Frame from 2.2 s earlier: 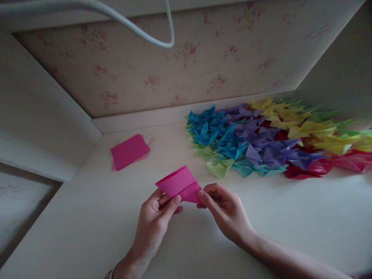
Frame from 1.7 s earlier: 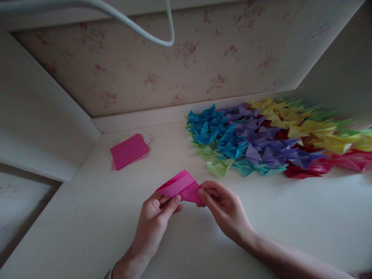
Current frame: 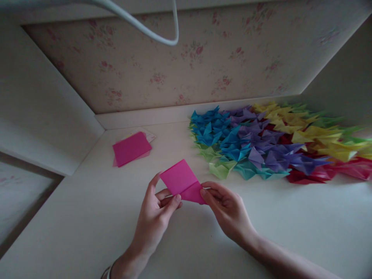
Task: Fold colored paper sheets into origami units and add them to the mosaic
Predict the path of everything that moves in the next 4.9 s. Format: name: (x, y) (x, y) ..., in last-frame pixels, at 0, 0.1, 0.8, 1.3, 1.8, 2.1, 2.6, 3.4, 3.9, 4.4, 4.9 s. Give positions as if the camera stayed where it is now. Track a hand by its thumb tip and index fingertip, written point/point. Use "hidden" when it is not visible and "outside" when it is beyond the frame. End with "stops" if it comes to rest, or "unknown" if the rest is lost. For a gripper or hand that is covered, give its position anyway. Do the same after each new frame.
folded pink origami paper: (183, 182) (184, 183) (184, 182) (185, 180) (185, 181) (183, 180) (185, 183) (187, 195) stops
left hand: (182, 194)/(162, 175) (182, 194)/(164, 175) (170, 189)/(162, 181) (181, 196)/(178, 184) (180, 194)/(175, 180) (182, 197)/(181, 192) (180, 195)/(162, 172) (188, 200)/(188, 215) (186, 200)/(186, 214) (187, 200)/(187, 210) (187, 202)/(184, 218)
right hand: (202, 191)/(198, 189) (202, 192)/(198, 189) (202, 191)/(199, 188) (202, 187)/(200, 185) (201, 189)/(199, 185) (201, 188)/(198, 186) (199, 192)/(194, 193) (199, 192)/(197, 205) stops

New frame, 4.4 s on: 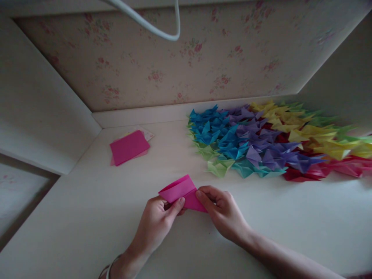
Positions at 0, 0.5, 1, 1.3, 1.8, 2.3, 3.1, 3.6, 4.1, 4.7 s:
folded pink origami paper: (184, 193) (184, 193) (183, 193) (185, 195) (184, 193) (173, 182) (184, 191) (184, 188) (185, 180) (188, 185)
left hand: (185, 198)/(186, 208) (185, 200)/(183, 216) (185, 199)/(183, 215) (187, 200)/(189, 212) (187, 198)/(190, 211) (179, 187)/(181, 198) (167, 189)/(171, 177) (172, 186)/(169, 173) (184, 197)/(185, 191) (182, 195)/(177, 180)
right hand: (197, 192)/(195, 204) (197, 192)/(195, 204) (196, 193)/(193, 204) (196, 192)/(195, 200) (188, 206)/(189, 196) (196, 191)/(198, 186) (212, 183)/(207, 172) (189, 216)/(187, 212) (202, 189)/(197, 193) (199, 187)/(200, 195)

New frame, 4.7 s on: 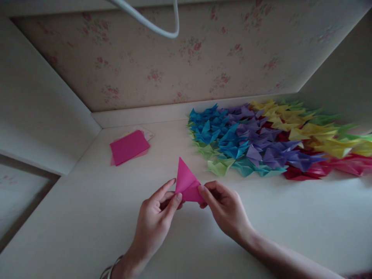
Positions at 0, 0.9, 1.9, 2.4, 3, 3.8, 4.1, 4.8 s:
folded pink origami paper: (188, 184) (189, 187) (190, 186) (188, 186) (187, 183) (187, 186) (186, 188) (179, 182)
left hand: (182, 195)/(177, 179) (179, 192)/(179, 184) (183, 198)/(185, 193) (183, 197)/(182, 193) (181, 192)/(181, 189) (182, 194)/(181, 197) (187, 197)/(187, 201) (178, 189)/(178, 196)
right hand: (199, 186)/(200, 195) (201, 187)/(198, 189) (201, 187)/(199, 188) (200, 187)/(198, 189) (196, 195)/(199, 198) (197, 190)/(202, 195) (197, 190)/(201, 194) (200, 189)/(205, 194)

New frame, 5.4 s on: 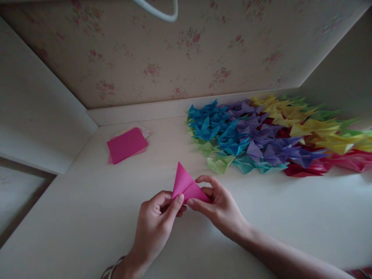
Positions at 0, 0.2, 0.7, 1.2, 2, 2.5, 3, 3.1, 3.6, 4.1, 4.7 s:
folded pink origami paper: (187, 188) (187, 186) (187, 187) (178, 180) (202, 215) (197, 211) (194, 191) (193, 192) (192, 199) (193, 205) (199, 206)
left hand: (184, 196)/(185, 205) (184, 196)/(185, 203) (184, 195)/(185, 204) (171, 183)/(172, 191) (193, 204)/(188, 222) (188, 198)/(188, 218) (185, 203)/(183, 193) (191, 210)/(190, 193) (195, 211)/(193, 198) (183, 199)/(188, 193) (186, 203)/(192, 190)
right hand: (188, 200)/(195, 184) (188, 200)/(194, 185) (186, 202)/(189, 189) (191, 193)/(188, 190) (195, 188)/(197, 200) (215, 166)/(208, 179) (197, 189)/(200, 206) (195, 192)/(197, 209) (191, 207)/(187, 198) (197, 199)/(188, 191) (207, 193)/(197, 190)

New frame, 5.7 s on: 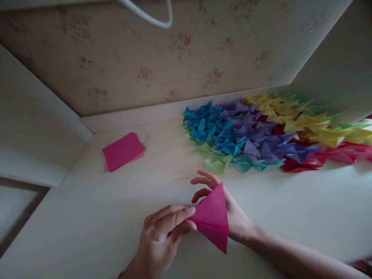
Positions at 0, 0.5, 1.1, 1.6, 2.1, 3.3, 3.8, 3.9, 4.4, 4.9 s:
folded pink origami paper: (213, 218) (203, 230) (191, 210) (194, 217) (196, 207) (188, 205) (191, 205) (191, 206) (189, 211) (187, 210)
left hand: (194, 221)/(201, 210) (178, 206)/(182, 211) (175, 194)/(181, 197) (187, 202)/(187, 213) (185, 199)/(184, 217) (180, 207)/(179, 191) (186, 220)/(181, 194) (186, 220)/(181, 194) (187, 225)/(192, 208) (183, 221)/(197, 212)
right hand: (196, 219)/(200, 174) (194, 215)/(196, 179) (192, 199)/(199, 211) (194, 195)/(196, 207) (200, 187)/(200, 197) (209, 189)/(196, 180) (209, 205)/(196, 179) (207, 207)/(195, 181) (200, 213)/(191, 206) (196, 213)/(187, 210)

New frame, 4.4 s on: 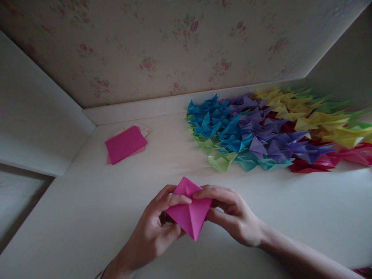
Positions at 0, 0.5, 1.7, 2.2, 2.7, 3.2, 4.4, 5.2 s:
folded pink origami paper: (190, 207) (188, 206) (190, 208) (192, 207) (193, 208) (195, 209) (195, 216) (188, 216)
left hand: (187, 221)/(193, 204) (184, 216)/(198, 208) (179, 195)/(183, 187) (182, 201)/(188, 185) (184, 203)/(191, 188) (185, 201)/(191, 187) (185, 199)/(189, 190) (177, 191)/(180, 196)
right hand: (202, 210)/(193, 203) (198, 209)/(188, 206) (197, 196)/(199, 205) (198, 194)/(201, 203) (198, 195)/(195, 200) (197, 196)/(195, 200) (196, 197)/(195, 200) (195, 193)/(193, 196)

